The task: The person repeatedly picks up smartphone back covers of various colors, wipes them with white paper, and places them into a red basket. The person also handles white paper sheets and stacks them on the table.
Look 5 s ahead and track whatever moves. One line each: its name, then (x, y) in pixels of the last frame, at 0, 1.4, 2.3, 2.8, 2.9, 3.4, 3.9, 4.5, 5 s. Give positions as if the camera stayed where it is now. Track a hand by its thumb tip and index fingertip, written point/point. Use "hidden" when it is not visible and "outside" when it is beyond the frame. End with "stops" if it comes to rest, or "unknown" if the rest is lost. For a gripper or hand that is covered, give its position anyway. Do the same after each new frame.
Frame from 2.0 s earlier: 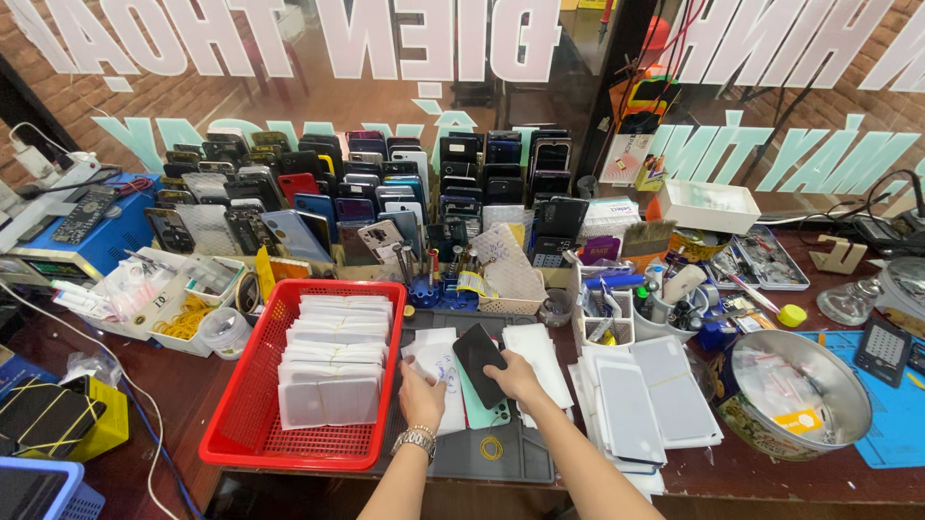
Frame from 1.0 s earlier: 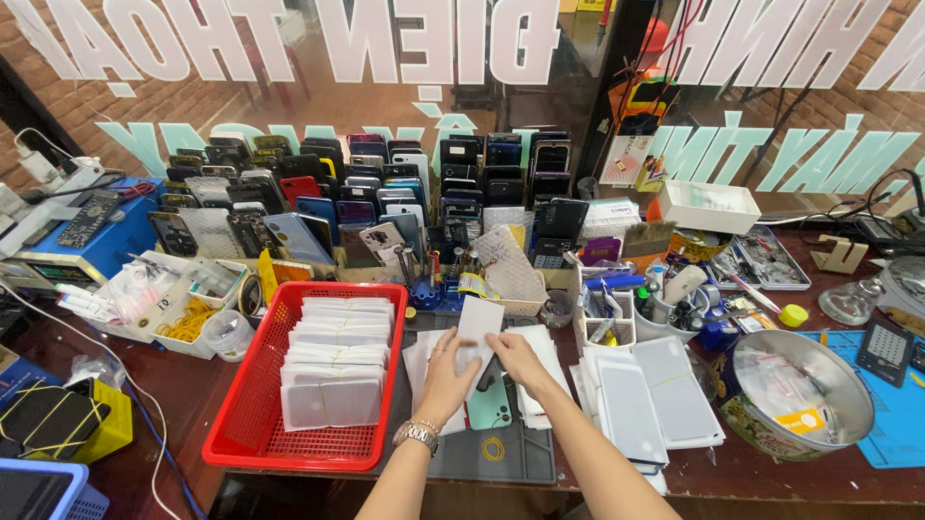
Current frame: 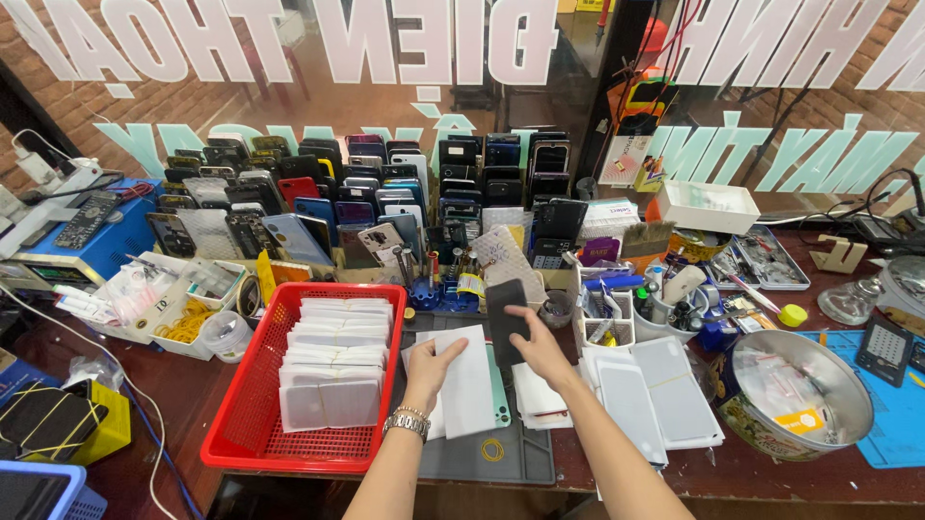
black phone back cover: (509, 324) (485, 325) (516, 325) (516, 330) (520, 332) (529, 337) (494, 349) (485, 352) hidden
white translucent sleeve: (464, 381) (473, 383) (460, 390) (463, 388) (460, 386) (458, 382) (467, 385) (485, 349) (526, 358)
left hand: (464, 342)/(465, 346) (483, 353)/(474, 349) (468, 360)/(465, 363) (472, 364)/(469, 363) (472, 363)/(470, 360) (474, 358)/(469, 356) (483, 354)/(479, 352) (464, 324)/(461, 322) (448, 399)/(411, 360)
right hand: (509, 337)/(507, 308) (496, 349)/(506, 347) (538, 328)/(533, 317) (536, 329)/(532, 324) (540, 331)/(536, 324) (547, 334)/(537, 319) (508, 319)/(519, 292) (496, 357)/(496, 337) (541, 358)/(540, 326)

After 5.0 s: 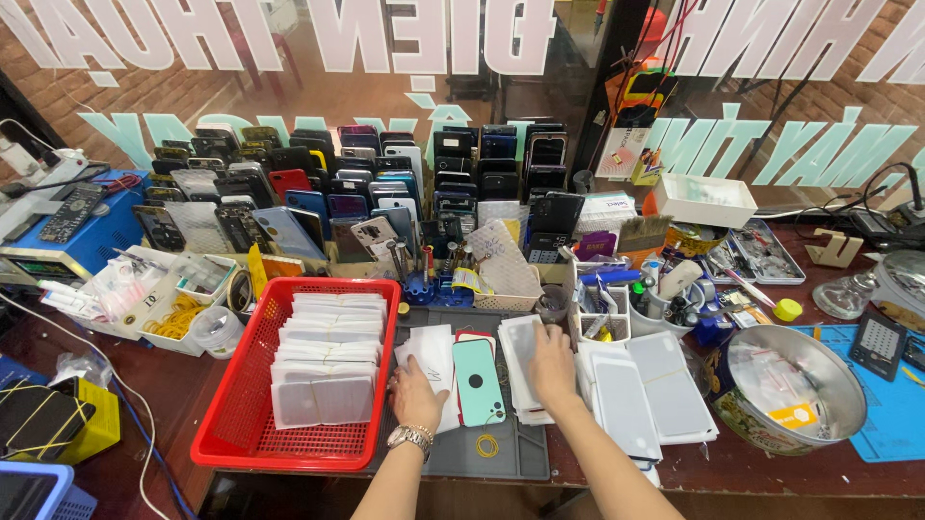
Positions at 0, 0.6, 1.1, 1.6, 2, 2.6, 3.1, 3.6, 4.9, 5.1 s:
mint green phone back cover: (478, 383) (469, 376) (482, 368) (489, 337) (488, 358) (489, 342) (509, 315) (523, 301) (527, 320) (529, 308)
white translucent sleeve: (429, 364) (429, 364) (424, 356) (457, 350) (461, 346) (476, 342) (459, 362) (445, 347) (456, 365) (462, 358)
left hand: (446, 397)/(409, 357) (417, 377)/(414, 330) (438, 365)/(439, 359) (436, 355)/(449, 333) (440, 359)/(462, 329) (470, 347)/(476, 310) (459, 345)/(462, 352) (444, 338)/(445, 332) (466, 351)/(467, 352) (466, 352)/(464, 352)
right hand: (540, 355)/(539, 323) (467, 400)/(498, 366) (489, 376)/(508, 359) (501, 343)/(503, 322) (482, 345)/(483, 357) (488, 343)/(498, 344) (520, 332)/(531, 290) (547, 299)/(546, 292) (546, 303)/(541, 301) (551, 296)/(546, 293)

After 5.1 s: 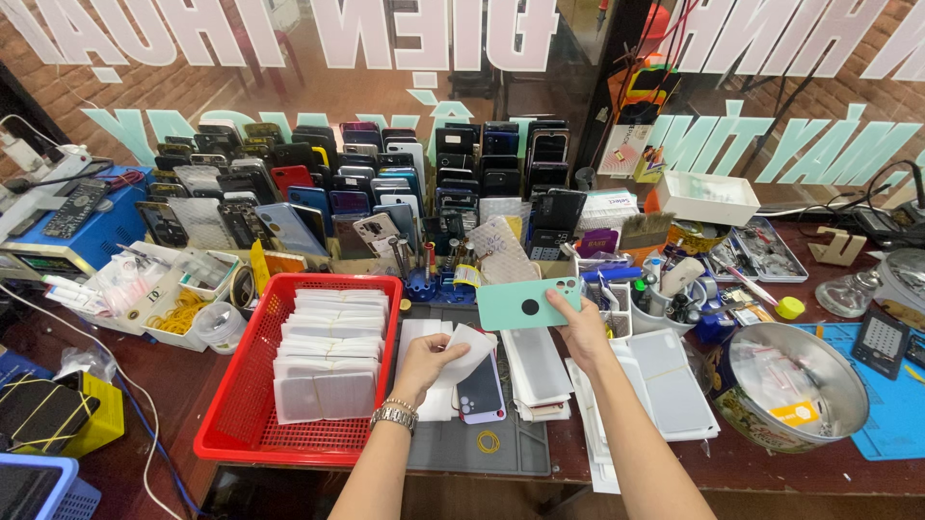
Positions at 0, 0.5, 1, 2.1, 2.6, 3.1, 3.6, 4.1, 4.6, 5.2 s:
mint green phone back cover: (529, 305) (521, 323) (512, 359) (519, 341) (539, 354) stops
white translucent sleeve: (462, 355) (469, 362) (467, 416) (519, 341) (539, 354) stops
dark blue phone back cover: (480, 384) (480, 384) (480, 384) (480, 384) (480, 384) (475, 363) (478, 346) (442, 366) (492, 330) (495, 319)
white sleeve with handwritten mark: hidden hidden hidden hidden (419, 348) (416, 325) (431, 328) (440, 317) (450, 328) (457, 333)
left hand: (466, 349)/(464, 349) (468, 347)/(470, 351) (475, 361)/(480, 370) (456, 337)/(445, 329) (444, 391)/(417, 356) (425, 359)/(424, 345) (424, 349)/(423, 335) (429, 350)/(435, 327) (438, 343)/(442, 333) (457, 353)/(451, 362)
right hand: (552, 293)/(547, 291) (534, 306)/(529, 307) (511, 322)/(509, 313) (523, 341)/(539, 319) (499, 369)/(503, 344) (472, 393)/(500, 354) (480, 356)/(479, 349) (443, 384)/(439, 380) (506, 334)/(495, 327) (502, 326)/(498, 320)

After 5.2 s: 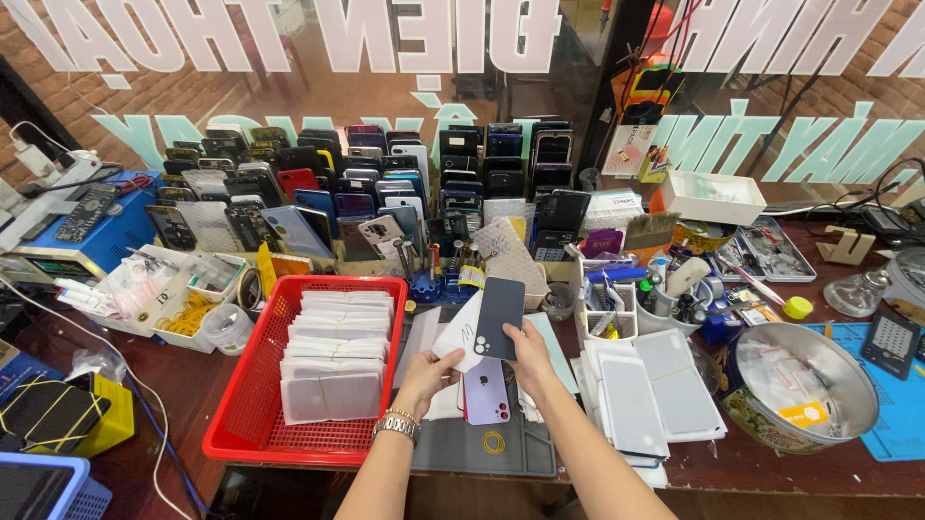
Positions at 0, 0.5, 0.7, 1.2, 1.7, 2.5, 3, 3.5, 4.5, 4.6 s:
dark blue phone back cover: (499, 319) (498, 325) (517, 321) (501, 343) (511, 349) (524, 289) (511, 317) (516, 326) (511, 364) (506, 357)
white sleeve with handwritten mark: (461, 334) (449, 332) (457, 333) (443, 308) (488, 331) (458, 362) (453, 352) (458, 367) (464, 394) (460, 393)
left hand: (461, 353)/(455, 362) (445, 338)/(449, 340) (445, 336)/(445, 341) (448, 326)/(445, 315) (468, 363)/(474, 340) (469, 344)/(469, 342) (462, 351)/(454, 349) (466, 359)/(462, 362) (482, 380)/(478, 382) (479, 375)/(478, 379)
right hand: (506, 326)/(502, 320) (505, 332)/(504, 326) (519, 326)/(519, 320) (509, 340)/(499, 335) (501, 331)/(498, 330) (529, 307)/(542, 279) (533, 320)/(528, 306) (539, 330)/(532, 317) (523, 352)/(504, 336) (512, 339)/(499, 317)

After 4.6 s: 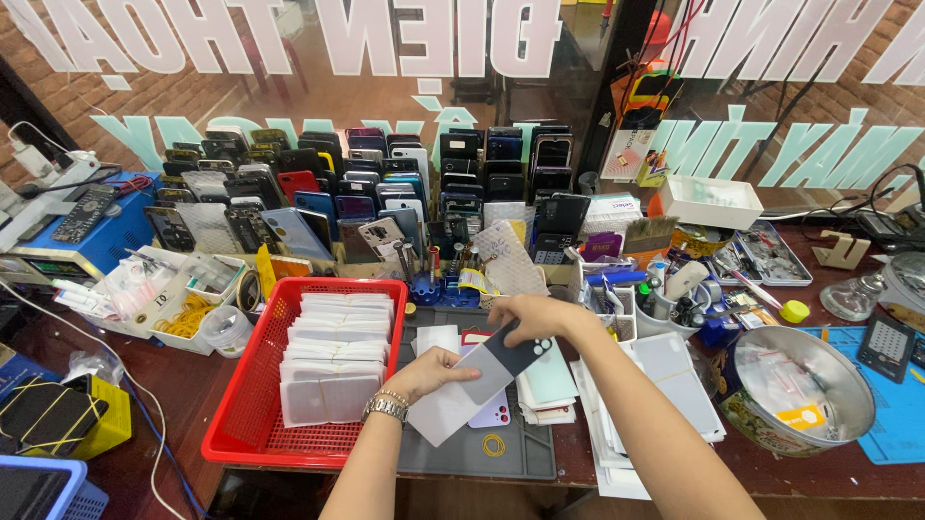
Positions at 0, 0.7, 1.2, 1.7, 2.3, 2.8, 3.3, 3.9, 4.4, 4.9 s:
dark blue phone back cover: (504, 358) (485, 365) (538, 354) (524, 334) (516, 326) (551, 350) (546, 363) stops
white sleeve with handwritten mark: (458, 394) (485, 365) (538, 354) (524, 334) (516, 326) (551, 350) (546, 363) stops
lavender phone back cover: (490, 412) (490, 412) (490, 412) (490, 412) (490, 412) (490, 412) (480, 360) (473, 360) (482, 336) (512, 316)
white translucent sleeve: hidden hidden (435, 354) (435, 354) (435, 354) (435, 354) (439, 359) (433, 340) (450, 344) (440, 335)
left hand: (478, 377)/(476, 380) (477, 335)/(481, 339) (442, 350)/(431, 344) (467, 339)/(461, 335) (493, 335)/(496, 327) (466, 372)/(453, 361) (451, 394)/(410, 357) (435, 351)/(423, 346) (425, 325)/(443, 328) (443, 327)/(444, 331)
right hand: (510, 341)/(497, 319) (503, 316)/(502, 304) (556, 345)/(559, 330) (538, 332)/(536, 320) (516, 337)/(516, 321) (556, 353)/(566, 332) (469, 397)/(503, 363) (484, 368)/(490, 364) (495, 342)/(488, 336) (520, 334)/(520, 311)

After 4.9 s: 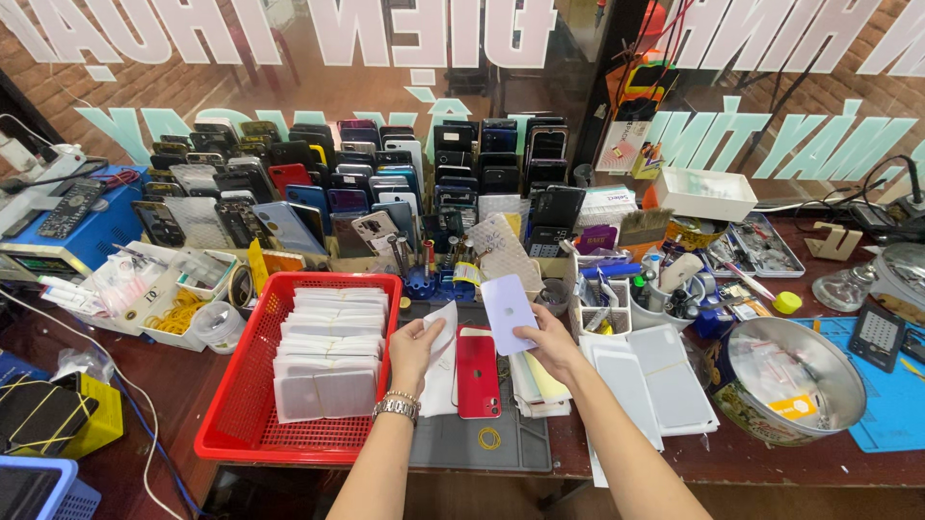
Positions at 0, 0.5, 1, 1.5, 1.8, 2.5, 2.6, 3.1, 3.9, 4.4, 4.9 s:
lavender phone back cover: (510, 313) (479, 322) (483, 367) (533, 293) (520, 298) (481, 345) (470, 370) (506, 352) (544, 357) stops
white translucent sleeve: (438, 332) (431, 317) (444, 409) (460, 379) (458, 375) (465, 382) (469, 374) (506, 352) (544, 357) stops
red phone back cover: (478, 377) (478, 377) (478, 377) (478, 377) (478, 377) (478, 377) (478, 377) (478, 377) (478, 377) (491, 367) (476, 333)
left hand: (441, 324)/(442, 328) (411, 313)/(430, 300) (457, 338)/(473, 365) (467, 352)/(470, 356) (462, 349)/(466, 349) (470, 341)/(477, 353) (468, 337)/(476, 347) (485, 364)/(484, 362) (484, 383)/(451, 368) (470, 387)/(451, 381) (440, 364)/(426, 353)
right hand: (517, 331)/(518, 308) (507, 327)/(502, 322) (500, 345)/(492, 340) (558, 286)/(560, 278) (544, 285)/(545, 278) (492, 315)/(490, 300) (484, 318)/(477, 314) (519, 315)/(510, 306) (567, 358)/(570, 335) (509, 360)/(516, 351) (485, 348)/(488, 348)

